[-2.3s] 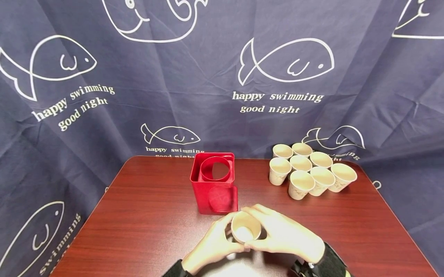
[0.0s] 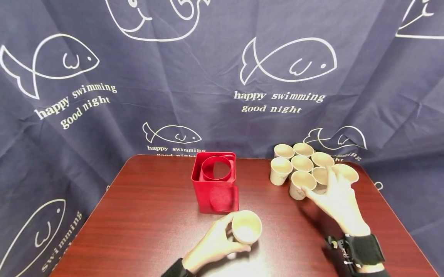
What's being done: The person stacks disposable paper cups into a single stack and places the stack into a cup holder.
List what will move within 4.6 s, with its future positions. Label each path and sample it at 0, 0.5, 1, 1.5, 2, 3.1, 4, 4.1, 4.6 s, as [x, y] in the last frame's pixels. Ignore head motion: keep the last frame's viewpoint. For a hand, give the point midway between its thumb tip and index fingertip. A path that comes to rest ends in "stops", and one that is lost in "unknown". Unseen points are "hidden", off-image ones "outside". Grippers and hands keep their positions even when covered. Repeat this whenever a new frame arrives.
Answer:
right hand: [315, 177] [308, 183] [305, 183] [306, 185] [312, 183] [324, 178] [323, 176] [323, 175] [326, 178]

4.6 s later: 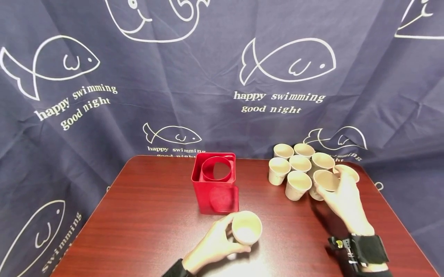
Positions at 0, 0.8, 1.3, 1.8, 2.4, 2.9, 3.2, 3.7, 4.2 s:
white paper cup: [324, 184] [325, 176] hidden hidden [255, 212] [249, 218] [248, 222] [247, 226] [247, 226]

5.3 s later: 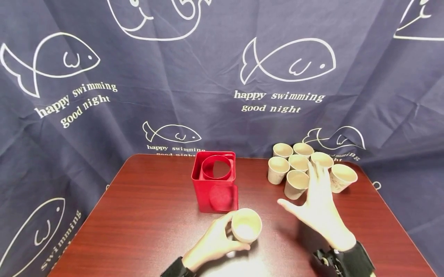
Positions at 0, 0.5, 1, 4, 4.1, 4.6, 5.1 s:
white paper cup: [296, 184] [297, 183] [296, 184] [248, 219] [247, 222] stops
right hand: [293, 182] [295, 177] [297, 181] [246, 222] [246, 225] [245, 226] [259, 211]

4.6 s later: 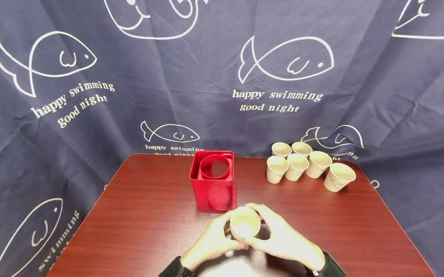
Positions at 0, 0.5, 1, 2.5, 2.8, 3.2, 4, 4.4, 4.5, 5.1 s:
white paper cup: [339, 177] [339, 177] [339, 177] [338, 176] [338, 176] [344, 177] [353, 163] [319, 168] [314, 171] [267, 194]
right hand: [243, 226] [258, 211] [302, 174] [346, 168] [345, 170] [350, 172] [353, 157] [316, 163] unknown

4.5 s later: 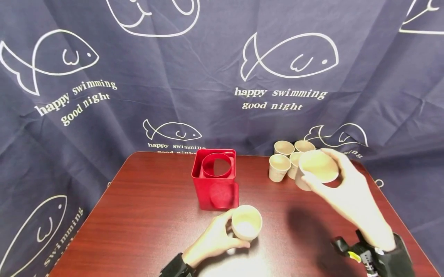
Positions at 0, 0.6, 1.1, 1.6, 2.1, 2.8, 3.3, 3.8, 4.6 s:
white paper cup: [317, 170] [269, 194] [255, 205] [250, 212] [248, 219] [247, 221] stops

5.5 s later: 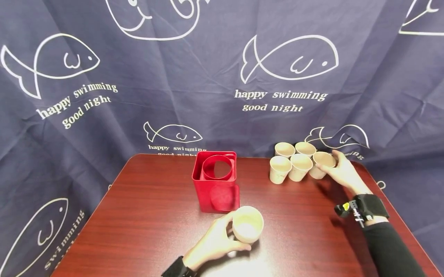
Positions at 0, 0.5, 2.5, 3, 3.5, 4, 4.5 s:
white paper cup: [322, 165] [323, 165] hidden [254, 209] [249, 218] [248, 222] [248, 223]

